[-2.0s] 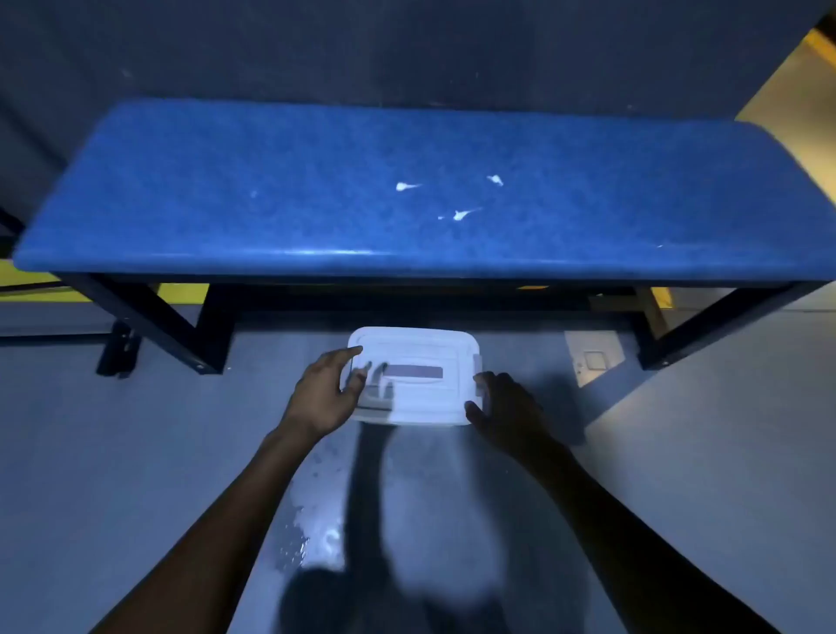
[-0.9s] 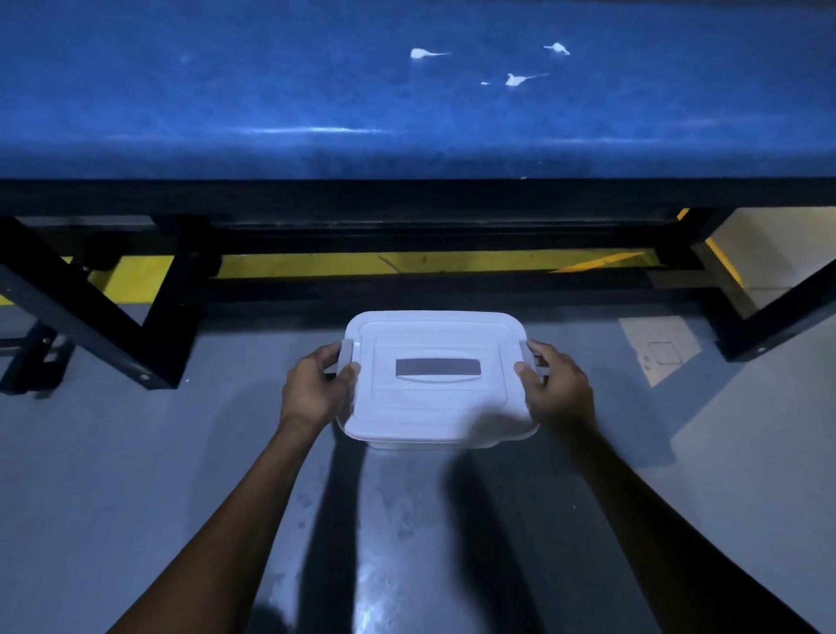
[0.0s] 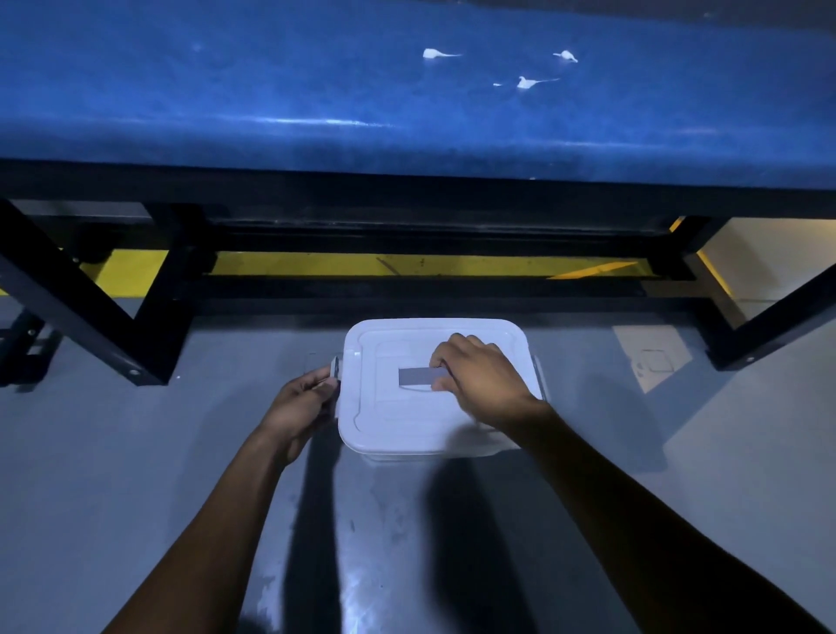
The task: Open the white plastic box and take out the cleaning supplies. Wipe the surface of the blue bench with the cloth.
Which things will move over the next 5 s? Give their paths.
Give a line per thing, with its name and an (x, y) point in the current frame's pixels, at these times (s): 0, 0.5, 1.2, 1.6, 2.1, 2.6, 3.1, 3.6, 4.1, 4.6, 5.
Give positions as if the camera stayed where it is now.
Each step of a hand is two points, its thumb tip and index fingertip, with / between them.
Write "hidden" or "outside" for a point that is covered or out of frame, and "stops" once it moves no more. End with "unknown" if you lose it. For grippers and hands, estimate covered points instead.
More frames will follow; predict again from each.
white plastic lid with grey handle: (439, 383) (531, 328) (556, 456) stops
green spray bottle: hidden (415, 379) (415, 379) (402, 379) (406, 357) (240, 321) (288, 398) stops
blue-purple cloth: hidden (397, 414) (397, 414) (397, 414) (397, 414) (397, 414) (397, 414) (393, 410) (254, 357) (270, 476) (263, 506)
left hand: (334, 381)/(352, 370) (333, 384)/(352, 375) (334, 386)/(352, 378) (329, 385)/(351, 377) (398, 367)/(377, 304) (272, 342)/(244, 314) (308, 420)/(274, 392) (186, 416)/(181, 405) (248, 392)/(211, 314) (269, 517)/(279, 480) (197, 486)/(198, 459)
right hand: (436, 375)/(437, 362) (549, 319)/(555, 314) (584, 365)/(591, 359) (449, 398)/(431, 359) (441, 348)/(430, 320) (378, 324)/(384, 283) (419, 407)/(422, 396) (410, 397)/(418, 400) (260, 320)/(290, 338) (341, 364)/(343, 358) (281, 489)/(282, 465)

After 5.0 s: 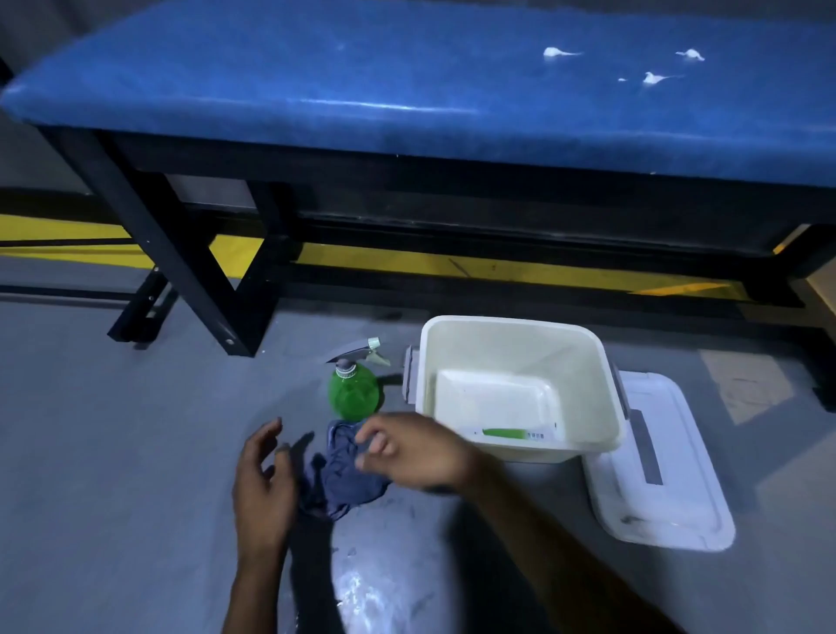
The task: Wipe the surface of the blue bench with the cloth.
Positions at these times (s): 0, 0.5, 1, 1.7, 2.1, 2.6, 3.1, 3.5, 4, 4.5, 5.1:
blue-purple cloth: (342, 473) (345, 490) outside (542, 5) (649, 16) (621, 40) (713, 38) (559, 7) outside (708, 71) (678, 102)
left hand: (284, 447)/(286, 422) (252, 363)/(246, 336) (460, 37)/(443, 14) (438, 39)/(442, 13) (442, 29)/(448, 13) (440, 29)/(446, 13) (434, 28)/(442, 17) (436, 20)/(445, 12) (433, 30)/(442, 15) (431, 29)/(441, 13) (426, 25)/(441, 13)
right hand: (361, 459)/(361, 439) (342, 481)/(351, 463) outside (527, 53)/(533, 53) (576, 27)/(607, 40) outside/(615, 5) (679, 23)/(709, 56) (517, 5)/(538, 49) outside/(599, 32) (677, 15)/(689, 57) (662, 78)/(667, 72)

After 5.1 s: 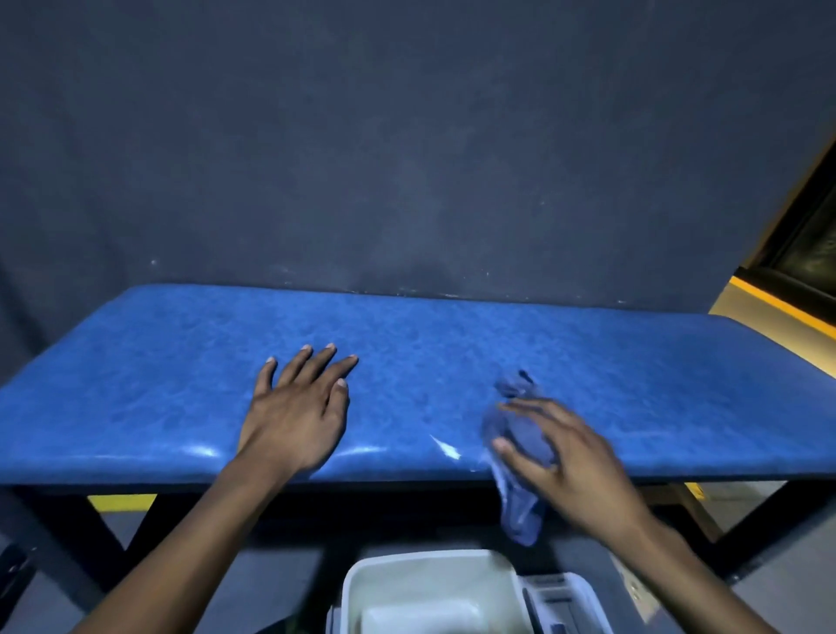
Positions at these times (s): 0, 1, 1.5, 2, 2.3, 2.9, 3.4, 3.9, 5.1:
blue-purple cloth: (517, 455) (539, 371) (531, 434) (417, 389) (544, 415) (509, 446) (518, 376) (487, 428) (412, 386)
right hand: (505, 433)/(510, 409) (501, 344)/(519, 359) (509, 420)/(513, 398) (401, 393)/(407, 376) (525, 394)/(532, 383) (504, 470)/(493, 421) (506, 365)/(515, 365) (475, 434)/(473, 407) (389, 383)/(405, 369)

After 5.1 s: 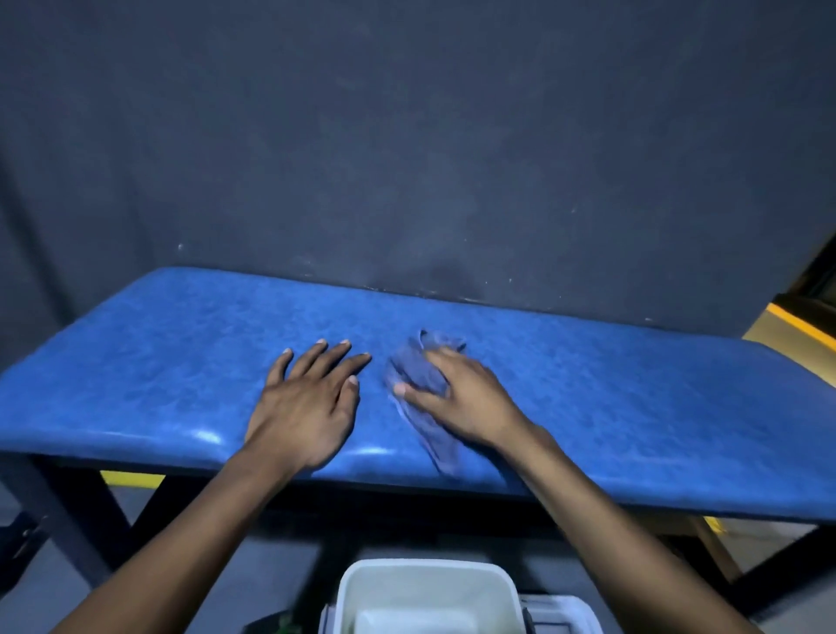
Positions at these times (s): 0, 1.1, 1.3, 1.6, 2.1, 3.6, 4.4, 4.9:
blue-purple cloth: (425, 390) (492, 428) (456, 357) (457, 440) (453, 379) (461, 331) (404, 413) (411, 370)
left hand: (352, 377)/(366, 347) (354, 380)/(365, 351) (352, 379)/(365, 350) (352, 379)/(364, 349) (352, 379)/(366, 349) (356, 380)/(364, 349) (353, 376)/(365, 346) (420, 368)/(403, 334)
right hand: (401, 384)/(418, 372) (458, 428)/(462, 400) (438, 355)/(450, 357) (445, 443)/(439, 419) (460, 374)/(456, 359) (435, 320)/(449, 329) (372, 408)/(386, 376) (524, 400)/(523, 373)

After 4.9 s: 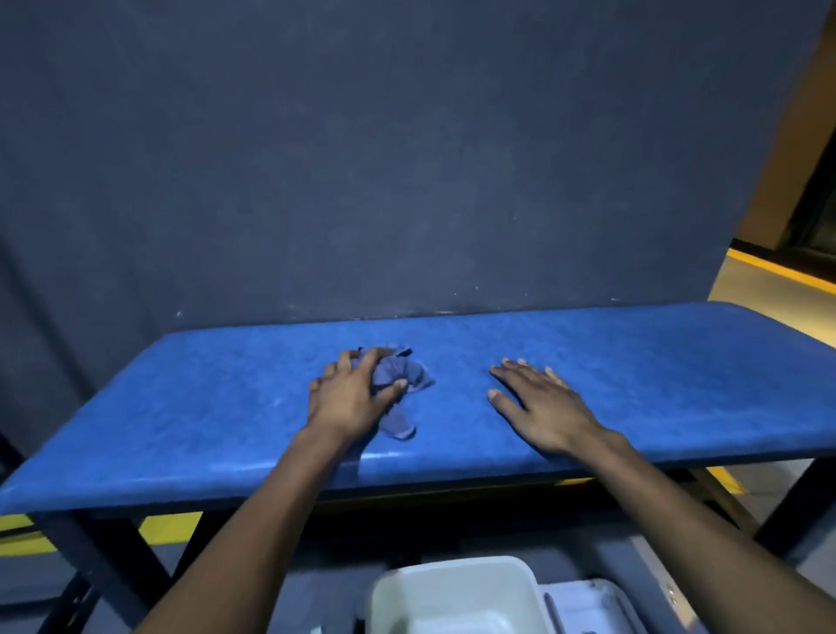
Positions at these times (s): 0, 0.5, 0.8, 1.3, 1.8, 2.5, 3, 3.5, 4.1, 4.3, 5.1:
blue-purple cloth: (391, 383) (407, 403) (392, 335) (413, 344) (414, 378) (413, 367) (419, 369) (448, 334) (359, 339) (442, 332) outside
left hand: (397, 380)/(379, 352) (397, 440)/(396, 409) (399, 342)/(381, 334) (406, 367)/(403, 343) (402, 417)/(410, 378) (409, 397)/(413, 368) (377, 423)/(375, 390) (469, 352)/(460, 334) (372, 342)/(357, 331) (461, 343)/(449, 332) (222, 592)/(216, 578)
right hand: (493, 391)/(491, 368) (499, 390)/(492, 365) (500, 391)/(492, 366) (509, 388)/(494, 364) (507, 388)/(492, 364) (512, 388)/(493, 365) (515, 389)/(495, 367) (524, 389)/(509, 366) (528, 391)/(516, 366) (529, 390)/(518, 366) (513, 395)/(516, 379)

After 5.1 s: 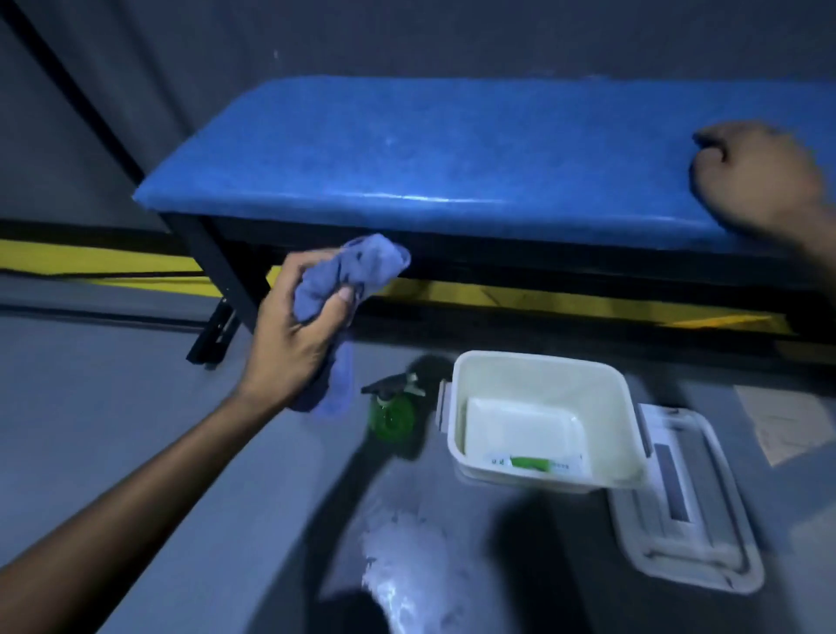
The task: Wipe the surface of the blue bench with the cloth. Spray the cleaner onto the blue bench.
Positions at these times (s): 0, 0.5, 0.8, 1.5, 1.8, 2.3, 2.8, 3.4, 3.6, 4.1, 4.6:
green spray bottle: (392, 410) (392, 410) (392, 410) (414, 413) (552, 210) outside (789, 210) (757, 200) (762, 192) (791, 187) outside
blue-purple cloth: (342, 298) (354, 440) (359, 415) stops
left hand: (346, 290)/(342, 267) (361, 433)/(355, 434) (382, 393)/(370, 371) (416, 381)/(417, 379) (503, 89)/(512, 125) outside (498, 140)/(481, 115) stops
right hand: (703, 155)/(701, 148) (666, 156)/(684, 142) (666, 157)/(680, 139) (666, 160)/(684, 146) (607, 165)/(617, 59) outside (683, 114)/(680, 142) (677, 112)/(670, 116) (655, 102)/(662, 119) (685, 97)/(689, 119) (721, 80)/(727, 115)

